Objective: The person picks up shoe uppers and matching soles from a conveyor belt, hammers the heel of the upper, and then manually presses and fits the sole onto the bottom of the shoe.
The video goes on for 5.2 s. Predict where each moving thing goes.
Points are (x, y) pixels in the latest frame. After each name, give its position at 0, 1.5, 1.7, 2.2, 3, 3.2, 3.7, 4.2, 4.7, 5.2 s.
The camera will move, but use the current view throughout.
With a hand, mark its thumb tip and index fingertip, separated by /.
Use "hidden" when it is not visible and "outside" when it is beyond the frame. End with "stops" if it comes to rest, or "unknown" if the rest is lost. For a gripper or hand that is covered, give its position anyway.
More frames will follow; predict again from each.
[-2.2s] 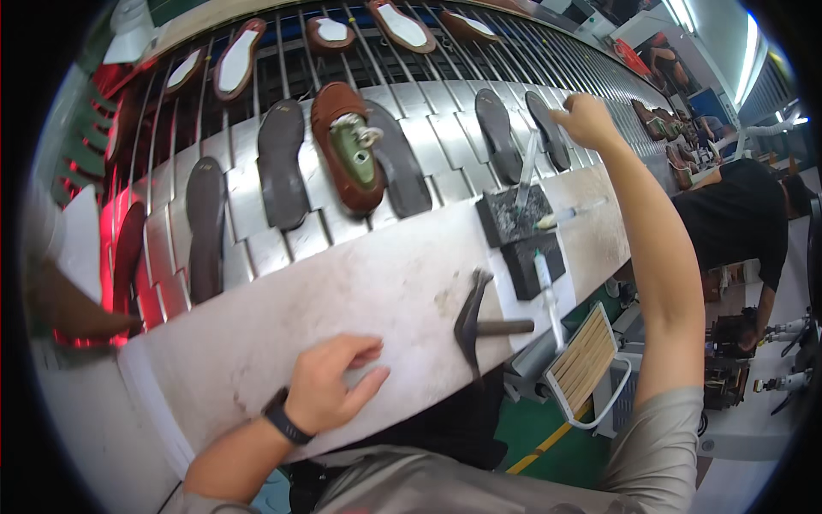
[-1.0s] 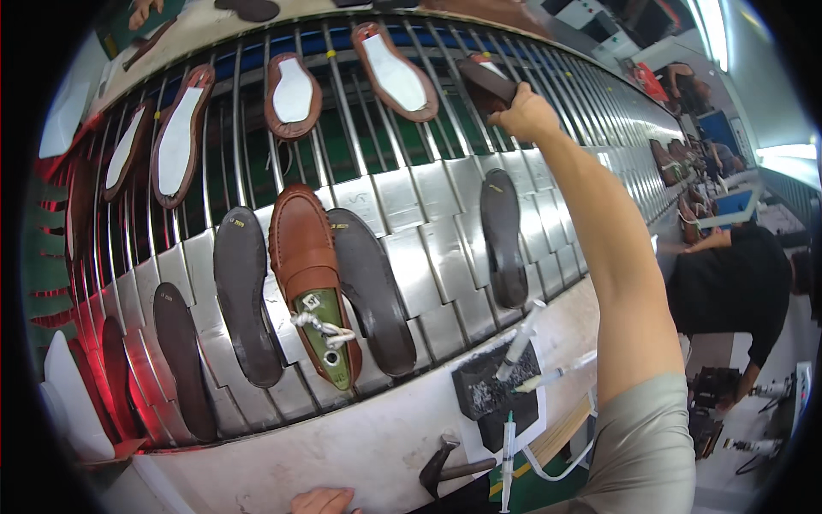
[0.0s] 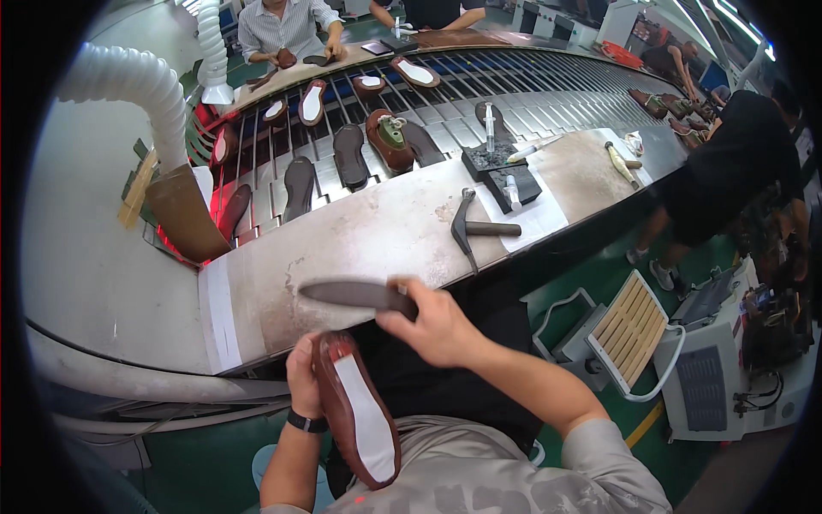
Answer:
dark brown rubber sole: (357, 296) (393, 240) stops
brown leather loafer upper on green last: (357, 409) (469, 386) (468, 385) (464, 384) (453, 387) (461, 385) (476, 364) (467, 369) (462, 380) (455, 376)
cobbler's hammer: (475, 229) (567, 345) (669, 355) (691, 362) (523, 368) (523, 359) (529, 330) (505, 363) (509, 365) (514, 361)
left hand: (300, 341)/(329, 335) (507, 332)/(502, 352) (503, 324)/(501, 347) (499, 321)/(501, 349) (492, 310)/(493, 347) (504, 298)/(508, 331) (501, 289)/(507, 316) (503, 309)/(503, 329) (507, 309)/(507, 336) (500, 302)/(500, 333)
right hand: (384, 318)/(394, 284) (567, 363)/(551, 372) (673, 376)/(640, 365) (673, 382)/(637, 368) (505, 373)/(499, 383) (505, 357)/(501, 370) (518, 332)/(518, 336) (513, 379)/(505, 383) (503, 373)/(498, 387) (502, 378)/(504, 387)

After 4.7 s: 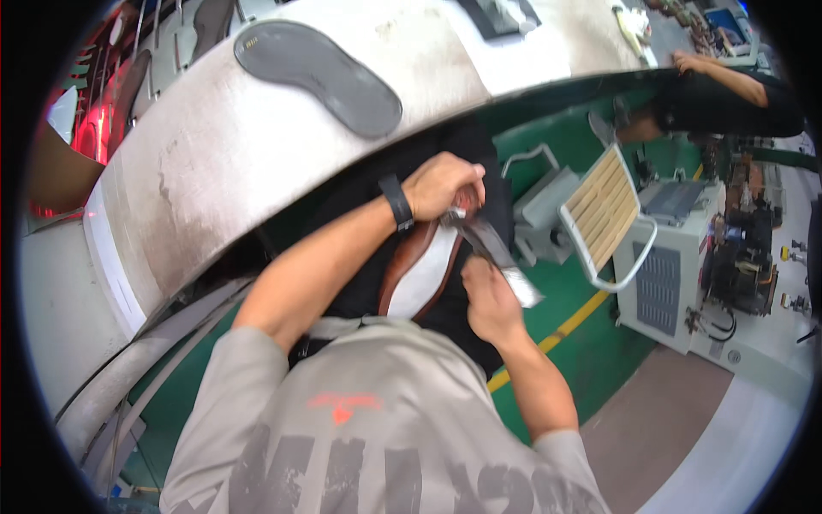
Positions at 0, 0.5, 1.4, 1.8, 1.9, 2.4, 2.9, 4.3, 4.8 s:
dark brown rubber sole: (319, 76) (319, 76) (319, 76) (282, 60) (292, 64) (376, 172) hidden (323, 221) (311, 131)
brown leather loafer upper on green last: (421, 263) (414, 258) (376, 336) (143, 232) (165, 209) (186, 206) (203, 111) (180, 91) (116, 38)
cobbler's hammer: (485, 244) (487, 235) (428, 28) stops
left hand: (475, 162)/(474, 197) (466, 151)/(464, 193) (383, 281)/(381, 283) (82, 299)/(76, 291) (127, 287)/(115, 282) (201, 168)/(187, 133) (109, 78)/(115, 40) (175, 16)/outside unknown
right hand: (478, 256)/(468, 271) (472, 257)/(473, 267) (367, 91)/(383, 49) (311, 101)/(324, 50) (330, 100)/(340, 58) (367, 197)/(344, 199) outside (332, 408)/(258, 382) (287, 206)/(271, 185)

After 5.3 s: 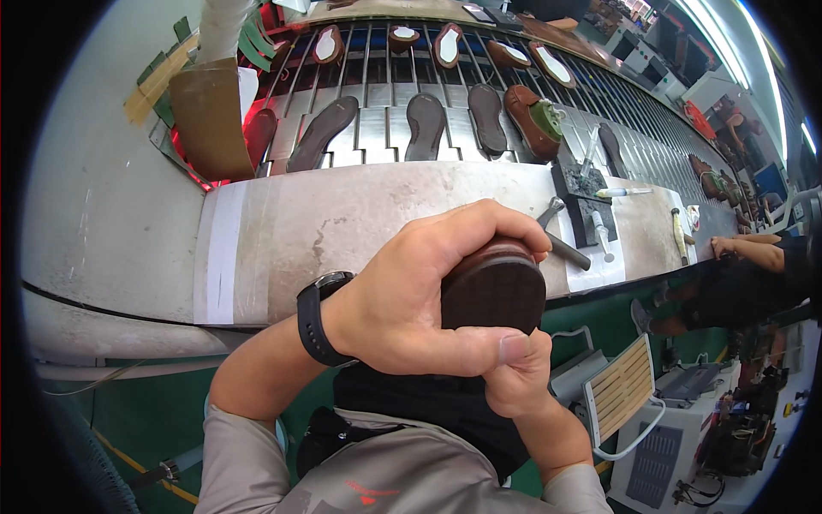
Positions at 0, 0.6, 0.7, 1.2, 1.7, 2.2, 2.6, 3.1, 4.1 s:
dark brown rubber sole: (493, 298) (494, 296) (498, 285) (508, 306) (541, 247) (544, 251) (549, 249) (573, 253) (570, 307)
brown leather loafer upper on green last: (498, 251) (500, 255) (498, 258) (510, 239) (518, 226) (522, 233) (528, 231) (542, 246) (528, 298)
left hand: (506, 357)/(536, 246) (514, 337)/(537, 252) (511, 312)/(535, 254) (518, 221)/(528, 215) (532, 297)/(529, 179) (530, 285)/(532, 188) (535, 273)/(539, 193) (548, 288)/(541, 225) (543, 337)/(543, 260)
right hand: (467, 345)/(454, 332) (466, 348)/(455, 334) (469, 350)/(458, 336) (468, 338)/(459, 316) (519, 303)/(505, 276) (525, 294)/(507, 283) (526, 299)/(508, 280) (517, 329)/(508, 299) (480, 356)/(492, 320)

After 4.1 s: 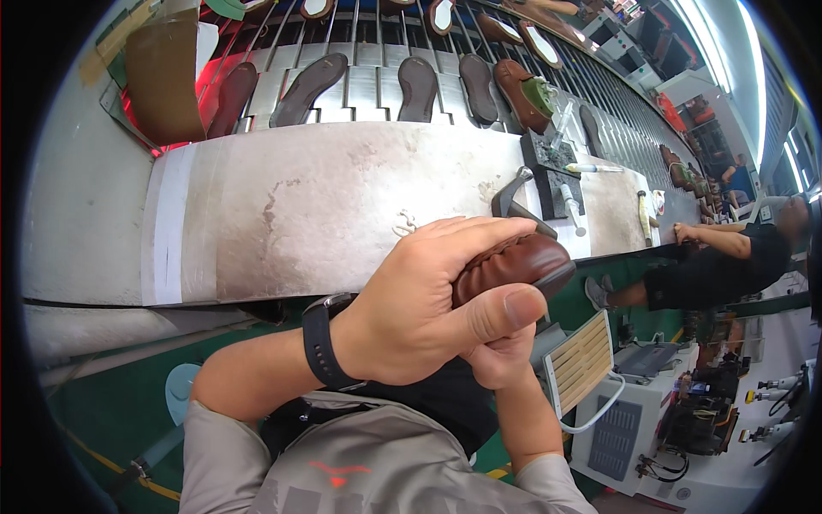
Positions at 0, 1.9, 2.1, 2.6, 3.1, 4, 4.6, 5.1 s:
dark brown rubber sole: (555, 279) (368, 286) (371, 287) (384, 283) (387, 277) (415, 261) (483, 188) (486, 196)
brown leather loafer upper on green last: (507, 267) (392, 244) (386, 242) (383, 244) (387, 240) (390, 230) (450, 161) (464, 171)
left hand: (537, 312)/(524, 228) (298, 319)/(332, 250) (346, 325)/(332, 254) (343, 313)/(339, 267) (360, 301)/(338, 273) (460, 194)/(453, 160) (485, 265)/(480, 98) (503, 265)/(495, 111)
right hand: (452, 329)/(464, 289) (400, 269)/(435, 272) (400, 264)/(439, 261) (406, 264)/(449, 259) (398, 274)/(448, 264) (483, 247)/(499, 227) (417, 228)/(501, 156) (422, 234)/(502, 163)

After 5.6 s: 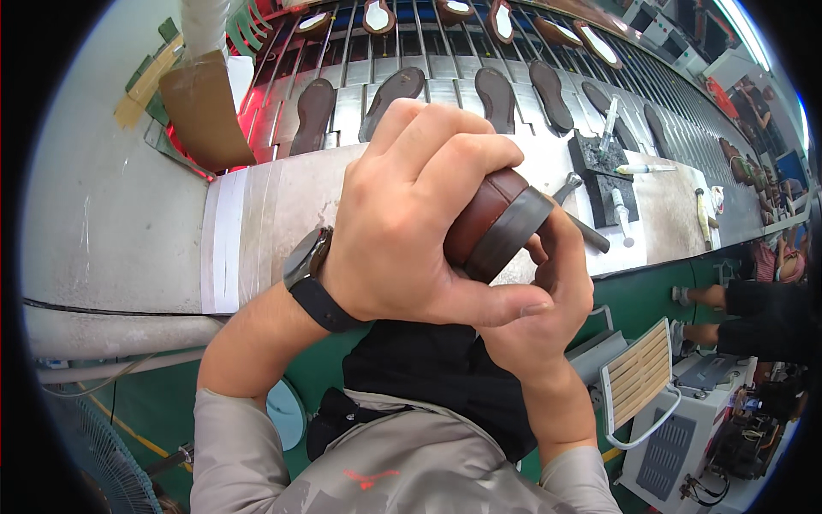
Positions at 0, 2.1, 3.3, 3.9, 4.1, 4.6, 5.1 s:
dark brown rubber sole: (509, 235) (408, 335) (437, 321) (440, 327) (438, 325) (423, 267) (480, 372)
brown leather loafer upper on green last: (480, 216) (418, 299) (437, 293) (437, 300) (436, 296) (372, 260) (445, 378)
left hand: (535, 303)/(508, 148) (406, 358)/(397, 305) (407, 358)/(398, 316) (413, 363)/(402, 323) (414, 362)/(401, 324) (347, 202)/(400, 217) (503, 279)/(464, 299)
right hand: (453, 264)/(530, 193) (424, 340)/(472, 314) (474, 321)/(475, 259) (465, 347)/(466, 256) (458, 343)/(466, 255) (435, 258)/(451, 274) (502, 341)/(482, 316)

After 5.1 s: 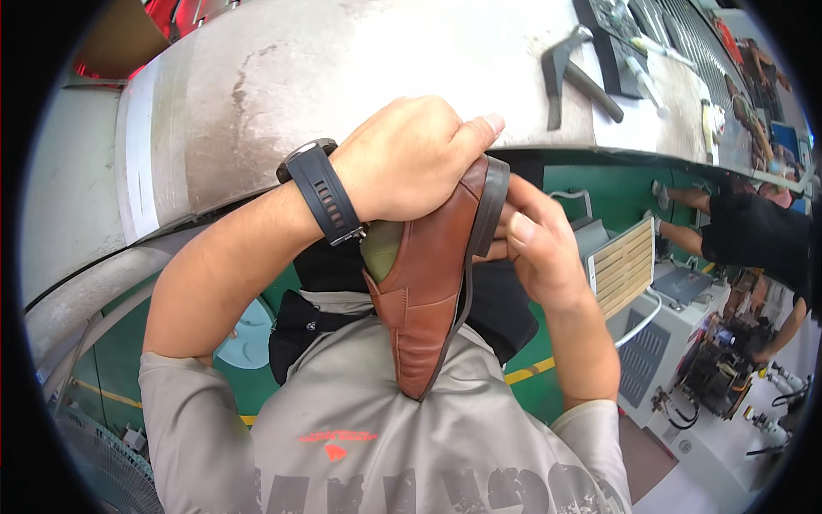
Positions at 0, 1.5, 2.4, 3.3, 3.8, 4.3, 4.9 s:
dark brown rubber sole: (471, 263) (461, 281) (460, 281) (459, 257) (672, 126) (698, 209) (485, 250)
brown leather loafer upper on green last: (424, 272) (418, 297) (420, 300) (406, 282) (602, 95) (671, 215) (437, 236)
left hand: (504, 131)/(443, 161) (488, 165)/(439, 193) (493, 162)/(436, 192) (498, 159)/(429, 152) (491, 242)/outside (547, 170)/(568, 58) (432, 329)/(464, 322)
right hand: (504, 220)/(468, 185) (450, 281)/(448, 203) (454, 313)/(435, 282) (434, 290)/(414, 195) unknown

